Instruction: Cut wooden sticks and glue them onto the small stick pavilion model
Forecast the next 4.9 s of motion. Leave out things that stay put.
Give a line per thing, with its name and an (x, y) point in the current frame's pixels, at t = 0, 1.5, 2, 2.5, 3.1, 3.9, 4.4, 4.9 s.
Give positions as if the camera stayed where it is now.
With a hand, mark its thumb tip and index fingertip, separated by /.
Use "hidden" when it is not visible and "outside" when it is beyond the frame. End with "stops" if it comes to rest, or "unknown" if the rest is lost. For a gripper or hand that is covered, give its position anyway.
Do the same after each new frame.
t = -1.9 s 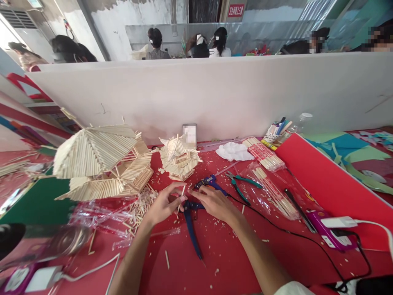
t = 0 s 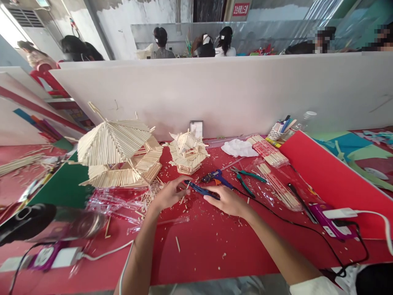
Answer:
dark blue cutter: (200, 190) (196, 191) (196, 191) (197, 194) (199, 204) (200, 209) stops
blue hot glue gun: (216, 176) (216, 176) (216, 176) (216, 176) (216, 176) (214, 175) (223, 171) (213, 154)
left hand: (191, 191)/(194, 180) (182, 190)/(191, 185) (182, 191)/(190, 187) (174, 189)/(187, 190) (178, 184)/(181, 185) (180, 183)/(184, 181) (183, 178)/(183, 179) (182, 176)/(183, 176)
right hand: (205, 196)/(198, 191) (199, 194)/(203, 196) (199, 195)/(204, 197) (197, 197)/(205, 198) (201, 210)/(208, 196) (219, 178)/(222, 178) (223, 176)/(223, 175) (206, 156)/(209, 162)

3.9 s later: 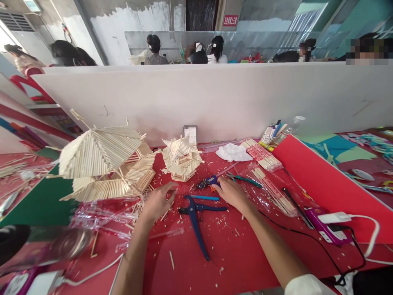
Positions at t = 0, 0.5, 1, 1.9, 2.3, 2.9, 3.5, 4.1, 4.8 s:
blue hot glue gun: (209, 182) (217, 178) (206, 160) stops
left hand: (174, 193)/(178, 189) (177, 187)/(177, 188) (176, 186)/(177, 185) (175, 186)/(177, 184) (176, 186)/(177, 184) (180, 181)/(182, 179) stops
right hand: (214, 185)/(218, 185) (217, 184)/(217, 183) (199, 164)/(203, 170) (197, 164)/(203, 170) (197, 164)/(203, 171) (199, 165)/(208, 173) (201, 165)/(213, 170) (201, 165)/(213, 171) (198, 165)/(210, 171)

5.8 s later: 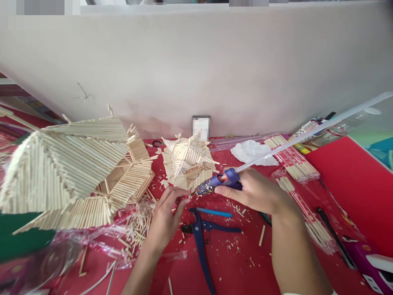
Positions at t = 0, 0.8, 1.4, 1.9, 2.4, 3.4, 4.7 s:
blue hot glue gun: (220, 180) (223, 179) (225, 184) (236, 196) (217, 195) stops
left hand: (185, 199)/(189, 197) (184, 199)/(188, 195) (172, 197)/(177, 194) (164, 208)/(169, 210) (164, 207)/(169, 208) (184, 204)/(185, 194) (186, 202)/(185, 194)
right hand: (213, 188)/(226, 194) (216, 187)/(233, 193) (218, 192)/(229, 198) (237, 212)/(239, 207) (222, 204)/(227, 200) (200, 217)/(201, 223) (199, 224)/(202, 220)

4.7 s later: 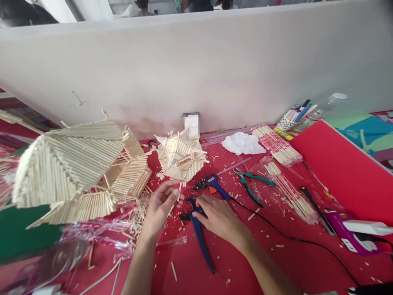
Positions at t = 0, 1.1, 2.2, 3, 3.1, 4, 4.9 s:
blue marker pen: hidden (200, 199) (200, 195) (214, 203) (216, 200) (202, 176) (200, 177)
right hand: (196, 211)/(198, 208) (205, 200)/(205, 200) (204, 198)/(202, 198) (218, 208)/(208, 200) (216, 205)/(207, 203) (189, 183)/(190, 182) (188, 185)/(189, 186)

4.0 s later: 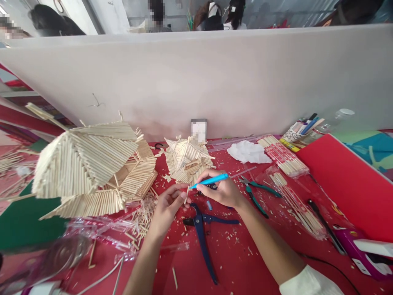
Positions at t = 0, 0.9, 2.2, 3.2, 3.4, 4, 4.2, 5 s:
blue marker pen: (211, 180) (209, 182) (214, 219) (231, 236) (237, 226) (236, 233) (230, 232) (240, 222)
short wooden stick: hidden (187, 195) (184, 211) (194, 219) (188, 214) (191, 215) hidden hidden
translucent blue pen cap: (209, 206) (209, 206) hidden (201, 217) (197, 213) stops
right hand: (197, 187)/(197, 186) (196, 189)/(196, 189) (219, 213)/(203, 214) (208, 224)/(213, 216) (221, 211)/(209, 201) (216, 215)/(208, 207) (205, 220)/(205, 215) (224, 209)/(212, 203)

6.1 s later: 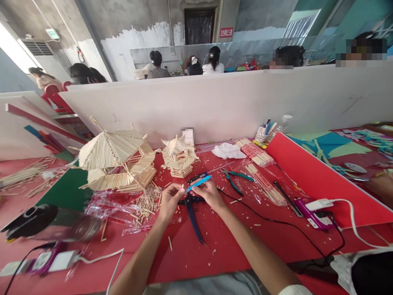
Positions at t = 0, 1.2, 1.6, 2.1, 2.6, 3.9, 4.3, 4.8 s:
blue marker pen: (200, 182) (196, 187) stops
dark blue cutter: (190, 208) (190, 208) (190, 208) (190, 208) (193, 196) stops
left hand: (185, 189)/(183, 190) (174, 182)/(174, 177) (176, 184)/(174, 178) (176, 185)/(174, 178) (177, 188)/(176, 182) (180, 194)/(184, 185) stops
right hand: (191, 188)/(191, 187) (200, 191)/(200, 191) (198, 193)/(199, 193) (193, 203)/(196, 190) (199, 204)/(199, 195) (194, 199)/(196, 195) stops

